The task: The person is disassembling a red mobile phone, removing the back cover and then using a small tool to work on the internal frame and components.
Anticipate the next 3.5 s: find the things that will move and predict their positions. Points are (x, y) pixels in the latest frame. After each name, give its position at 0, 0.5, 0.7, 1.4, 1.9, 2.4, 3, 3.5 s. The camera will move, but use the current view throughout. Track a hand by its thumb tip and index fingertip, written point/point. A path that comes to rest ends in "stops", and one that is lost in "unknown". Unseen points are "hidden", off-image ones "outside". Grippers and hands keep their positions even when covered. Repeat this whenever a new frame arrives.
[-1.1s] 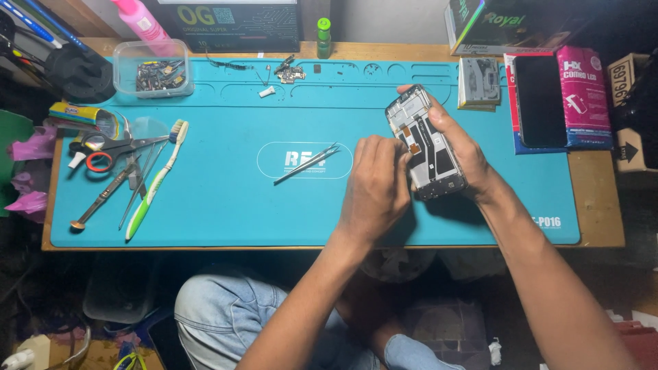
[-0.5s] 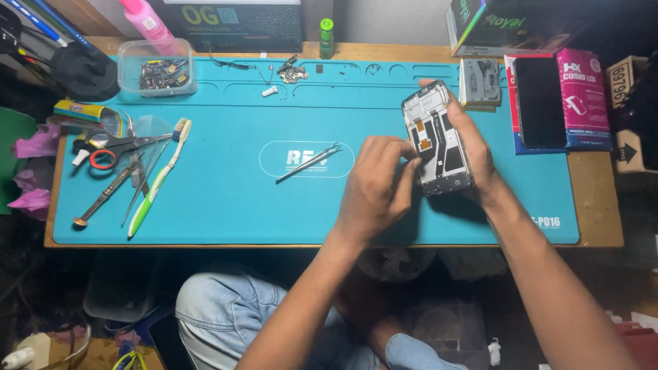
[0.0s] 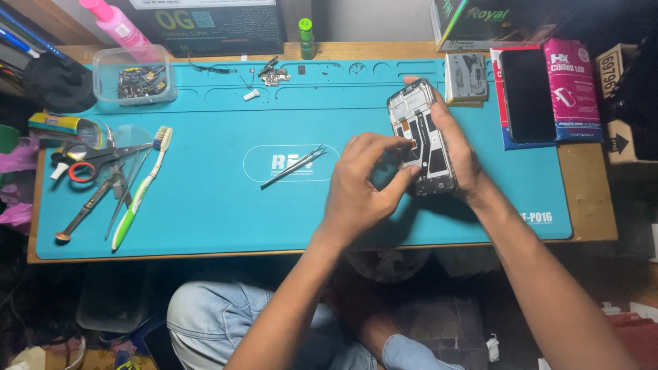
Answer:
left hand: (415, 167)/(407, 141) (413, 169)/(406, 159) (404, 160)/(401, 157) (406, 161)/(407, 152) (402, 159)/(397, 156) (402, 156)/(396, 158) (397, 152)/(393, 153) (395, 150)/(391, 149)
right hand: (431, 105)/(402, 77) (431, 107)/(403, 76) (430, 107)/(403, 74) (431, 107)/(402, 77) (426, 108)/(398, 80) (422, 111)/(390, 85) (416, 111)/(381, 87) (415, 112)/(380, 87)

